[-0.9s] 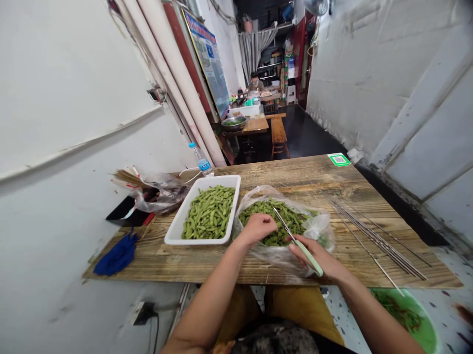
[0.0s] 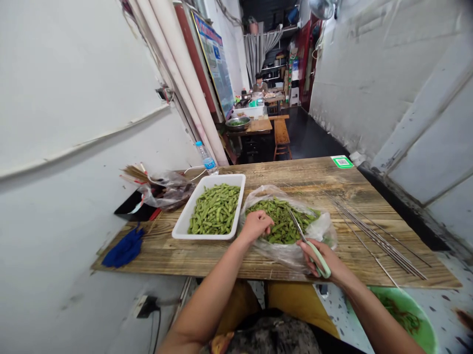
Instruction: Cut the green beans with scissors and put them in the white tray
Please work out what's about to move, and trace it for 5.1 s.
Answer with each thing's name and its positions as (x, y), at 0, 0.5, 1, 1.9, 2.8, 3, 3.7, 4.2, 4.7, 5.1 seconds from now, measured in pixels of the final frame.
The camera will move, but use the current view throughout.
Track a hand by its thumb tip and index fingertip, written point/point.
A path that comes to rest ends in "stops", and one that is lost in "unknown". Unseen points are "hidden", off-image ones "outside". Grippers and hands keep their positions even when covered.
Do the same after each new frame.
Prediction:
green-handled scissors: (307, 243) (310, 253) (307, 252) (299, 246) (302, 243) (306, 246) (303, 246) (296, 241) stops
green bean pod: hidden (280, 228) (285, 231) (274, 224) (265, 218) hidden hidden hidden hidden hidden
green bean pod: hidden hidden hidden hidden hidden hidden (273, 209) (276, 217) (276, 219) (276, 222)
left hand: (269, 222)/(267, 224) (281, 228)/(280, 229) (287, 234)/(286, 238) (279, 220)/(278, 218) (266, 208)/(268, 216) (279, 210)/(276, 211) (275, 215)/(277, 206) (280, 217)/(279, 217) (280, 219)/(279, 221) (278, 222)/(276, 225)
right hand: (299, 244)/(298, 248) (302, 256)/(301, 258) (297, 255)/(301, 263) (295, 245)/(295, 258) (295, 240)/(297, 249) (300, 245)/(301, 255) (294, 244)/(296, 250) (288, 241)/(287, 242) (286, 243)/(287, 249) (284, 245)/(289, 254)

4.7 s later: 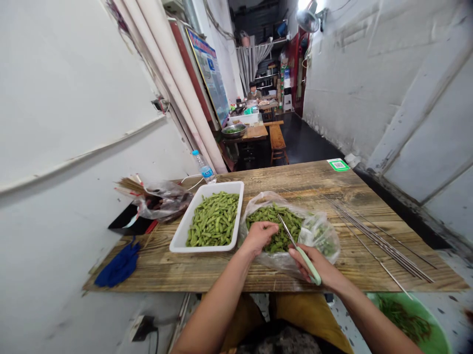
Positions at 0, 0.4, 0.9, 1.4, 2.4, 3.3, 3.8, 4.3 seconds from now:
green bean pod: (277, 226) (277, 230) (273, 230) (244, 217) hidden hidden hidden hidden
green bean pod: hidden hidden hidden hidden (273, 221) (268, 223) (275, 231) (265, 209)
left hand: (282, 226)/(280, 228) (280, 230)/(278, 233) (278, 225)/(272, 229) (250, 216)/(250, 218) (275, 220)/(277, 227) (273, 219)/(269, 222) (278, 224)/(273, 229) (264, 210)/(267, 210)
right hand: (288, 252)/(290, 258) (287, 253)/(292, 263) (291, 250)/(293, 266) (289, 250)/(292, 263) (291, 254)/(296, 264) (290, 251)/(291, 262) (287, 251)/(291, 265) (296, 250)/(298, 265)

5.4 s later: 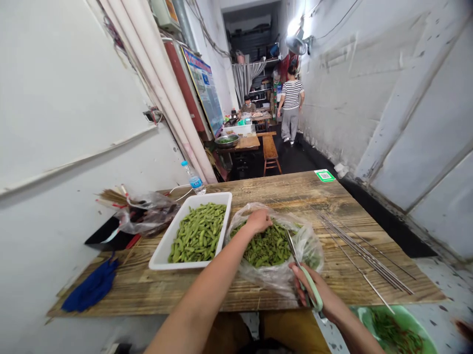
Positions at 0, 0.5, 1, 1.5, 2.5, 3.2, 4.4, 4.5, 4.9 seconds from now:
green-handled scissors: (302, 269) (281, 265) (276, 272) (279, 266) (283, 269) (287, 275) (280, 273) stops
green bean pod: (271, 225) (263, 239) (258, 251) (258, 238) (252, 240) hidden hidden hidden hidden
left hand: (272, 224)/(271, 226) (266, 239)/(267, 244) (261, 252)/(258, 258) (264, 232)/(256, 234) (254, 235)/(251, 235) (264, 261)/(263, 258) (262, 238)/(258, 241) (262, 238)/(257, 241) (264, 241)/(259, 246)
right hand: (292, 266)/(289, 269) (270, 268)/(272, 265) (269, 276)/(274, 281) (275, 263)/(271, 271) (280, 260)/(276, 268) (280, 273)/(284, 286) (273, 272)/(276, 286) (273, 271)/(275, 285) (271, 269)/(274, 281)

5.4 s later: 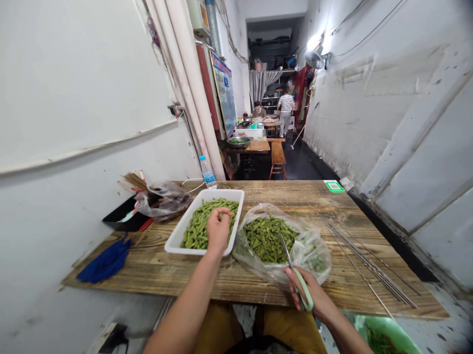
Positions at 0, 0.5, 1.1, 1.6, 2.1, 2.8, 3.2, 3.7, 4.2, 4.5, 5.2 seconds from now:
green-handled scissors: (293, 270) (306, 268) (308, 275) (312, 269) (301, 258) (289, 262) (287, 264) (287, 263) (297, 263) (303, 265) (290, 264)
left hand: (228, 215)/(229, 212) (270, 229)/(274, 229) (276, 241)/(279, 240) (263, 250)/(268, 245) (275, 244)/(274, 245) (268, 238)/(269, 242) (273, 237)/(272, 235) (269, 242)/(274, 241) (264, 236)/(269, 236) (274, 245)/(276, 246) (275, 245)/(276, 243)
right hand: (285, 269)/(287, 280) (298, 266)/(297, 273) (297, 271)/(305, 285) (304, 268)/(304, 275) (296, 245)/(291, 251) (280, 261)/(278, 262) (277, 264)/(275, 267) (280, 262)/(276, 264) (288, 260)/(288, 267) (296, 263)/(297, 273) (281, 264)/(279, 266)

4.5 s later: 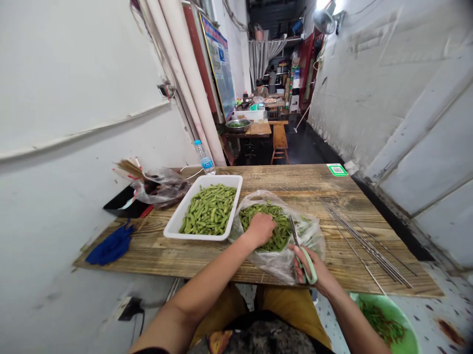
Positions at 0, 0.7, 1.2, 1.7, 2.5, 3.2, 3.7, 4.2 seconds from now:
green-handled scissors: (300, 249) (287, 248) (287, 245) (279, 250) (286, 247) (281, 250) stops
green bean pod: hidden (269, 226) (262, 220) (260, 219) (214, 199) hidden hidden hidden
green bean pod: hidden hidden hidden hidden hidden (256, 221) (264, 232) (264, 232)
left hand: (272, 229)/(274, 231) (273, 229)/(274, 227) (267, 222)/(265, 226) (267, 218)/(263, 217) (221, 200)/(221, 192) (256, 222)/(259, 224) (269, 231)/(265, 230) (270, 230)/(265, 231)
right hand: (293, 247)/(294, 256) (278, 249)/(276, 250) (280, 244)/(278, 246) (276, 243)/(270, 249) (280, 245)/(279, 252) (274, 250)/(276, 262) (270, 255)/(269, 248) (269, 256)/(269, 250)

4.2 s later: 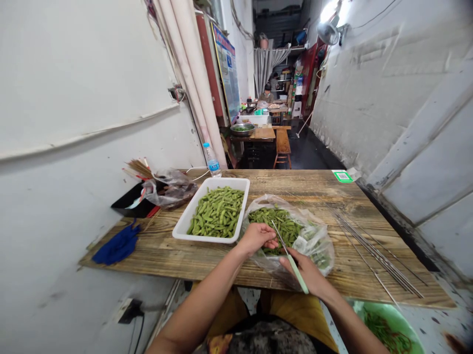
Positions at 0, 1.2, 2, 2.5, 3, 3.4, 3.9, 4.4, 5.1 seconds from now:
left hand: (281, 234)/(275, 235) (282, 232)/(276, 237) (269, 225)/(271, 230) (277, 232)/(279, 231) (280, 229)/(275, 227) (278, 223)/(270, 223) (282, 228)/(275, 231) (266, 227)/(262, 230) (276, 233)/(277, 234)
right hand: (281, 260)/(279, 255) (280, 256)/(285, 266) (291, 251)/(291, 263) (285, 253)/(282, 256) (286, 252)/(283, 258) (286, 252)/(284, 266) (283, 252)/(285, 262) (289, 250)/(289, 261) (284, 258)/(280, 257)

